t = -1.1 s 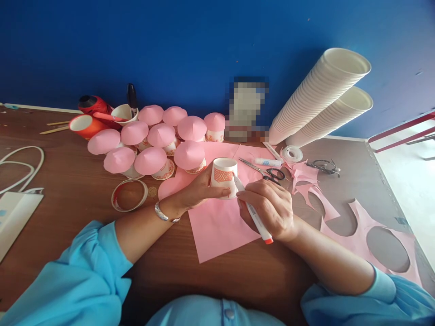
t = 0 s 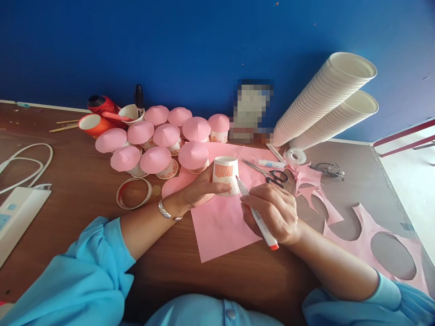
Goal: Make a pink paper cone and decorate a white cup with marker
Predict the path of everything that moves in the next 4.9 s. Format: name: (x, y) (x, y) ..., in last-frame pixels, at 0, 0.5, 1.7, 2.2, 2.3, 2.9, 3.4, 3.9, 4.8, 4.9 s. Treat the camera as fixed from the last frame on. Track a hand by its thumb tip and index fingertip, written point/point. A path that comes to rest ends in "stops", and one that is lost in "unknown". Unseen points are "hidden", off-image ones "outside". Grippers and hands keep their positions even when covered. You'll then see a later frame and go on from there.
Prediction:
white marker with red end: (257, 215) (255, 213) (266, 198) (255, 179) (258, 179) (304, 209) (267, 192) (286, 211) (281, 188) (281, 188)
right hand: (246, 201)/(241, 203) (244, 199)/(239, 201) (248, 199)/(242, 189) (229, 199)/(238, 169) (231, 196)/(240, 169) (278, 194)/(271, 175) (246, 194)/(253, 176) (267, 207)/(261, 187) (273, 183)/(269, 189) (274, 182)/(272, 191)

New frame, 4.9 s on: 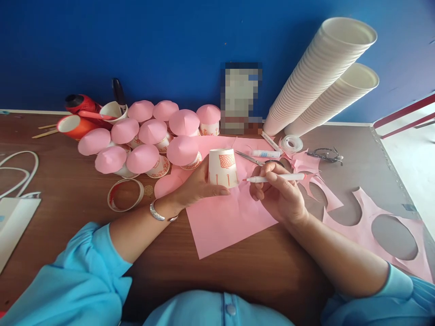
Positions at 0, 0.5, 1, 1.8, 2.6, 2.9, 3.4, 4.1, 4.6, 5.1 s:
white marker with red end: (275, 178) (270, 179) (269, 182) (276, 200) (272, 207) (271, 208) (270, 212) (270, 212) (264, 187) (270, 198)
right hand: (266, 173)/(266, 182) (264, 172)/(261, 179) (261, 177)/(257, 183) (252, 194)/(251, 191) (244, 195)/(244, 196) (244, 194)/(243, 196) (242, 197)/(242, 200) (243, 196)/(242, 198) (249, 184)/(247, 169) (249, 198)/(247, 173)

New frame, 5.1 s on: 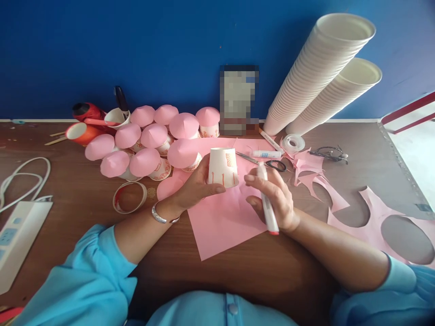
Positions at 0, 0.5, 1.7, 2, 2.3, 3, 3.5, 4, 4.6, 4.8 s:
white marker with red end: (268, 199) (261, 191) (266, 213) (263, 213) stops
left hand: (227, 189)/(227, 158) (238, 198)/(226, 161) (236, 198)/(229, 161) (237, 201)/(228, 165) stops
right hand: (248, 200)/(244, 175) (253, 185)/(240, 180) (244, 202)/(241, 199) (243, 201)/(239, 199) stops

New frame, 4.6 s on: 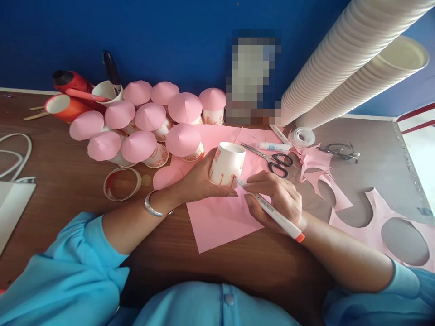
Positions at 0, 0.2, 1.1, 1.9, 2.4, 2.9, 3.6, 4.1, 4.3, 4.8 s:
left hand: (242, 196)/(233, 156) (240, 196)/(232, 157) (239, 196)/(233, 156) (240, 195)/(232, 158) (240, 194)/(232, 157) (240, 194)/(231, 158) (240, 194)/(231, 158) (240, 192)/(231, 153) (238, 189)/(231, 150) (235, 186)/(231, 148)

